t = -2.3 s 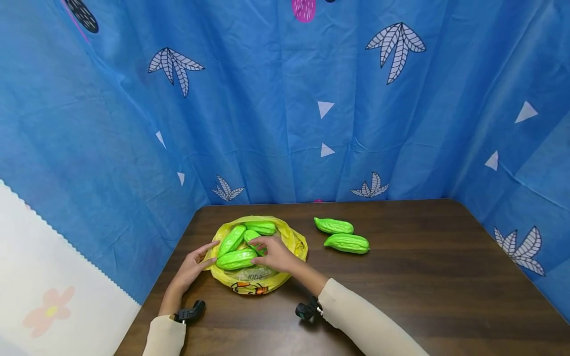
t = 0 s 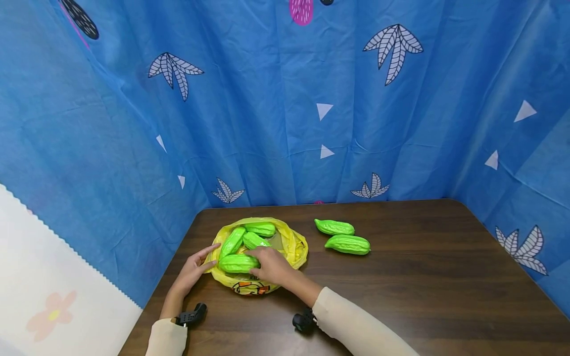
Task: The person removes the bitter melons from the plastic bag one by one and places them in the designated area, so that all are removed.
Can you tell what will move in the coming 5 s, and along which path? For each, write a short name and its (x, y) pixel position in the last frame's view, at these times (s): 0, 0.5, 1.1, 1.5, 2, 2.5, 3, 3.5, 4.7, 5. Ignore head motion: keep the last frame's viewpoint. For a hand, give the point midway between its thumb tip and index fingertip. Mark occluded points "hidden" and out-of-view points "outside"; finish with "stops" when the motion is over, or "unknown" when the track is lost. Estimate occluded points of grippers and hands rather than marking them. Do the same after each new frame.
green bitter melon: (239, 264) (242, 263) (246, 264) (254, 265) (270, 262) (285, 262) (296, 264) (308, 265) (325, 259) (327, 258)
right hand: (244, 265) (247, 264) (254, 267) (263, 268) (280, 264) (297, 264) (307, 268) (319, 269) (337, 264) (339, 263)

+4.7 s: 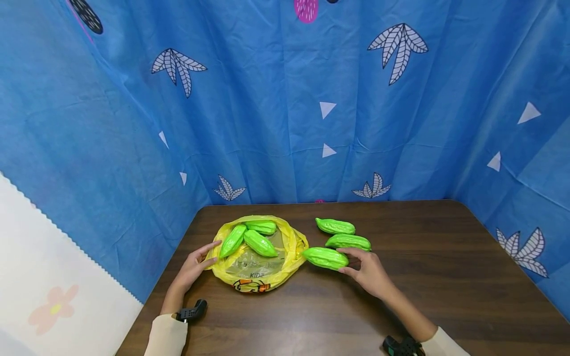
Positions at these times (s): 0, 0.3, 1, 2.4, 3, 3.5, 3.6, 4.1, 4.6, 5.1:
right hand: (338, 263) (340, 262) (342, 262) (349, 260) (350, 259) (351, 255) (350, 254) (331, 257) (302, 257) (283, 250)

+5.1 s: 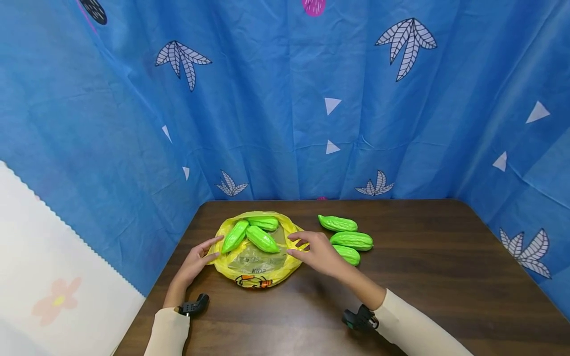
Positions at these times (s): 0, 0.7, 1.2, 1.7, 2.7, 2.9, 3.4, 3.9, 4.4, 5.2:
green bitter melon: (263, 239) (263, 239) (262, 239) (262, 239) (262, 239) (262, 239) (263, 237) (270, 238) (281, 239) (303, 236)
right hand: (285, 247) (268, 242) (262, 239) (263, 238) (264, 241) (264, 241) (266, 240) (274, 240) (288, 240) (310, 239)

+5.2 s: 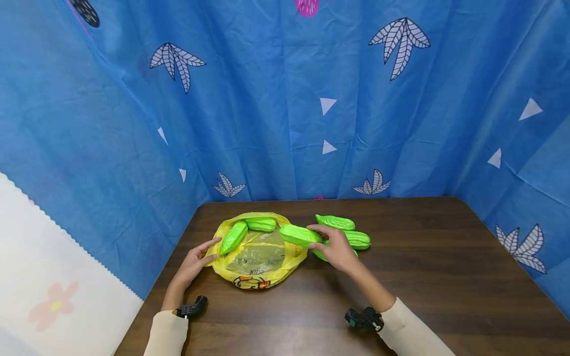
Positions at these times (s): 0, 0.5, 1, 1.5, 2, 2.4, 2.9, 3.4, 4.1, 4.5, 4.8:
green bitter melon: (301, 236) (310, 233) (318, 228) (328, 222) (339, 217) (351, 216) (365, 215) (375, 218) (382, 225) stops
right hand: (307, 239) (317, 234) (326, 229) (337, 223) (348, 219) (360, 218) (376, 217) (386, 220) (393, 225) stops

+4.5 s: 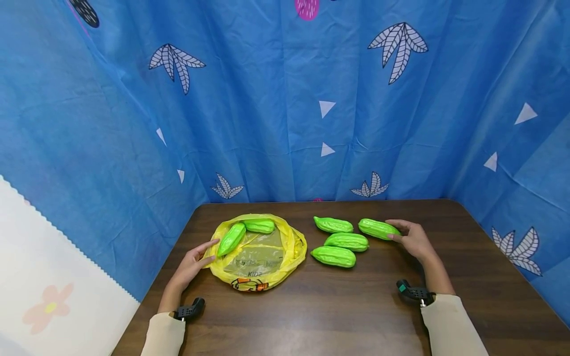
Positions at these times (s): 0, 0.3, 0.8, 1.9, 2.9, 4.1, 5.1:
right hand: (388, 229) (387, 230) (386, 230) (392, 222) (384, 212) (343, 221) (316, 235)

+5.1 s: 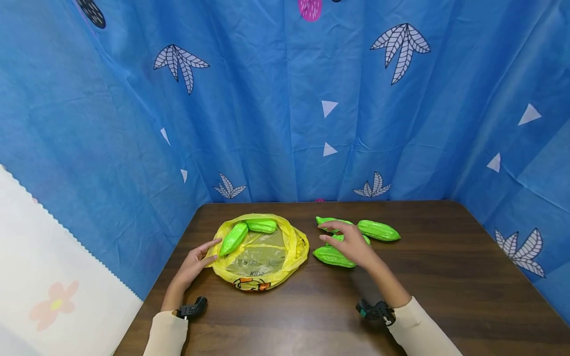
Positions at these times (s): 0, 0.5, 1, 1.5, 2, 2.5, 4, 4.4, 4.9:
right hand: (318, 234) (305, 243) (287, 247) (275, 238) (271, 229) (268, 228) stops

